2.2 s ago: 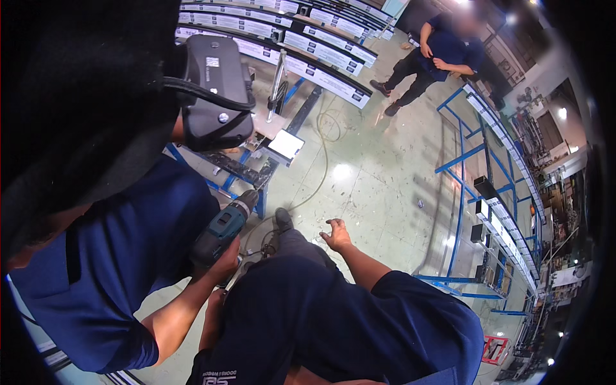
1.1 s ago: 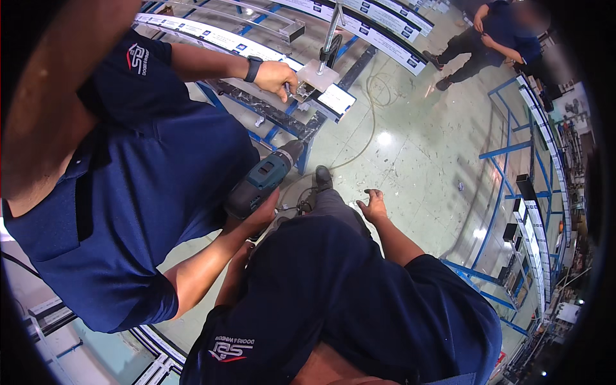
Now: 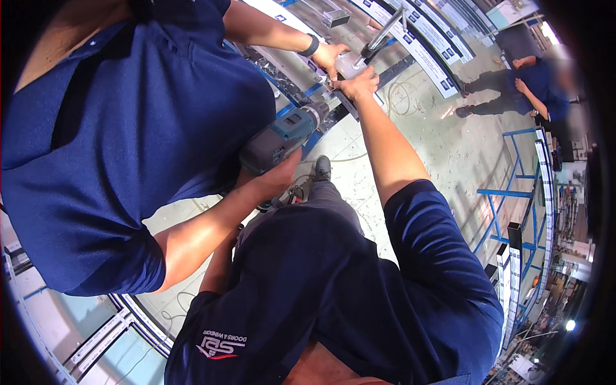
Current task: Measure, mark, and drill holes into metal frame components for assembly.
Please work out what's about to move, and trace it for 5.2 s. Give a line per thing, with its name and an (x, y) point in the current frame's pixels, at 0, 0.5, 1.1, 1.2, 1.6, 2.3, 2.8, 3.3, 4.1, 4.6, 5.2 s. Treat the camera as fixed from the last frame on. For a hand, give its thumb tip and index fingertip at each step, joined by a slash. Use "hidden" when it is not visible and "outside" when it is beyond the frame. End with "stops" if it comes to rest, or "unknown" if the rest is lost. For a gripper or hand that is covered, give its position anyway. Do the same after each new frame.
left hand: (250, 192)/(249, 183) (242, 225)/(241, 222) (259, 239)/(257, 240) (264, 241)/(261, 243) (284, 244)/(280, 244) (279, 245)/(273, 245) (281, 246)/(276, 246) (283, 244)/(279, 243) (284, 241)/(280, 240) (281, 235)/(276, 234) (290, 224)/(286, 223)
right hand: (332, 87)/(374, 69) (334, 87)/(375, 71) (355, 88)/(372, 71) (364, 94)/(376, 77) (369, 88)/(370, 81) (365, 85)/(367, 86) stops

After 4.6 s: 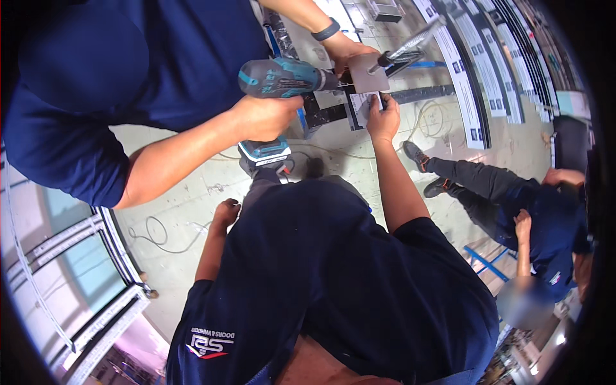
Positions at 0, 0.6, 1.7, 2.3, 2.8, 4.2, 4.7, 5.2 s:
left hand: (239, 206)/(236, 204) (248, 201)/(247, 198) stops

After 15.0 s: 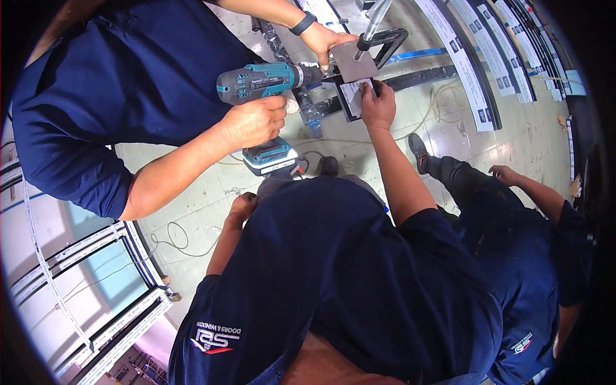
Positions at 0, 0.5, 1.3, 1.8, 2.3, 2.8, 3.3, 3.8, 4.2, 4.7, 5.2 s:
left hand: (258, 197)/(256, 198) (258, 197)/(256, 198) (262, 194)/(262, 194) (259, 195)/(259, 197) (252, 202)/(253, 200) (245, 204)/(245, 203) (249, 192)/(248, 191) (248, 189)/(247, 187) (252, 191)/(250, 190) (260, 190)/(259, 190) (270, 179)/(267, 177)
right hand: (366, 85)/(374, 83) (366, 85)/(375, 83) (369, 83)/(377, 81) (366, 84)/(375, 82) (369, 86)/(377, 85) (373, 86)/(382, 86) (379, 87)/(384, 87) (373, 86)/(382, 86) (369, 84)/(379, 85) (367, 85)/(377, 84) (390, 120)/(399, 117)

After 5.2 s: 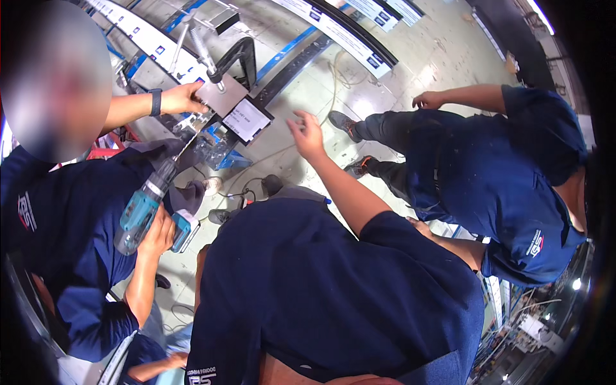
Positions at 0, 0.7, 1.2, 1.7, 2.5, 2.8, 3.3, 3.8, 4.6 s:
left hand: (220, 232)/(217, 232) (230, 220)/(227, 219) (220, 243)/(218, 241) (221, 252)/(221, 252) (221, 254)/(221, 253) stops
right hand: (289, 123)/(297, 114) (443, 160)/(426, 151) (318, 178)/(322, 177) (253, 110)/(264, 86) (230, 104)/(244, 78) stops

